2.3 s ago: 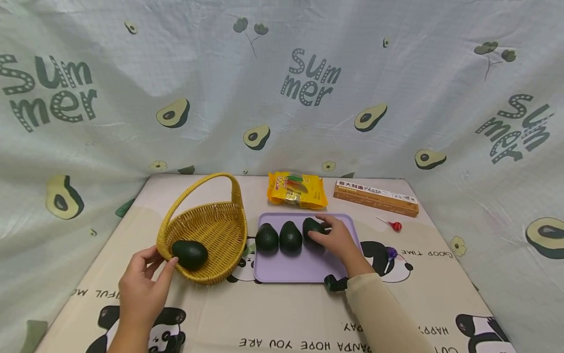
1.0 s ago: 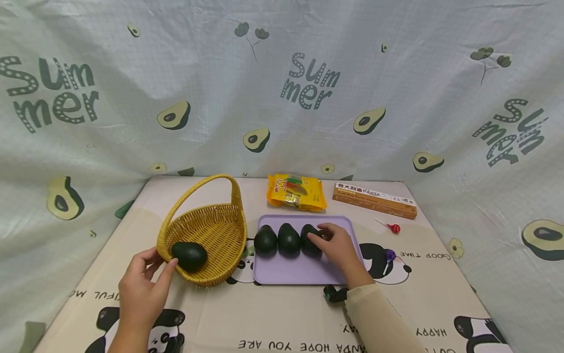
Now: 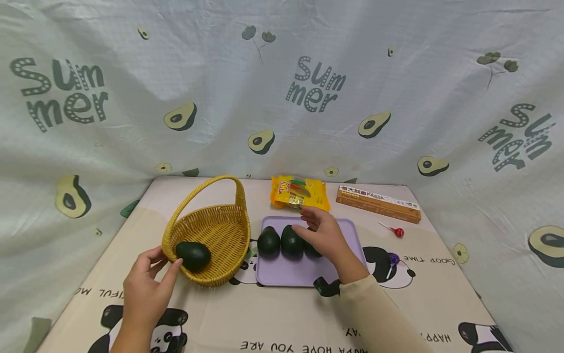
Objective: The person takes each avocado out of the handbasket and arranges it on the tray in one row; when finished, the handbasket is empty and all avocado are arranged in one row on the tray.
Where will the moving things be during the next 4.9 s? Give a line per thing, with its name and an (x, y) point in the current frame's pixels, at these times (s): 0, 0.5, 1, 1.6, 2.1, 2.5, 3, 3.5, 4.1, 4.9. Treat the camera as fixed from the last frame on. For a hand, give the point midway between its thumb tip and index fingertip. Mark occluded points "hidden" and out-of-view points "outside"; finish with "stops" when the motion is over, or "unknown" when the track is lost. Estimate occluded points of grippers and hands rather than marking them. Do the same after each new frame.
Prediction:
dark green avocado: (193, 255) (193, 255) (193, 255) (193, 255) (193, 255) (193, 255) (193, 256) (194, 256) (194, 255) (201, 239)
right hand: (292, 217) (265, 214) (237, 215) (213, 221) (199, 230) (193, 239) (186, 247) (185, 253) (186, 254) (189, 234)

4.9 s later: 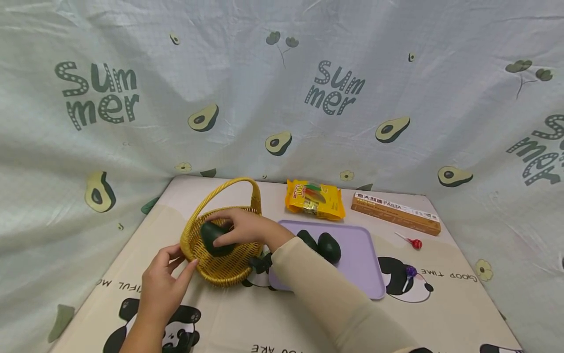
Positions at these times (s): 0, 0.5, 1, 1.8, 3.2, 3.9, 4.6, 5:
dark green avocado: (218, 238) (232, 235) (251, 228) (286, 220) (346, 233) (355, 243) (353, 252) (354, 253)
right hand: (206, 233) (218, 226) (238, 226) (274, 216) (337, 225) (349, 236) (348, 245) (349, 245)

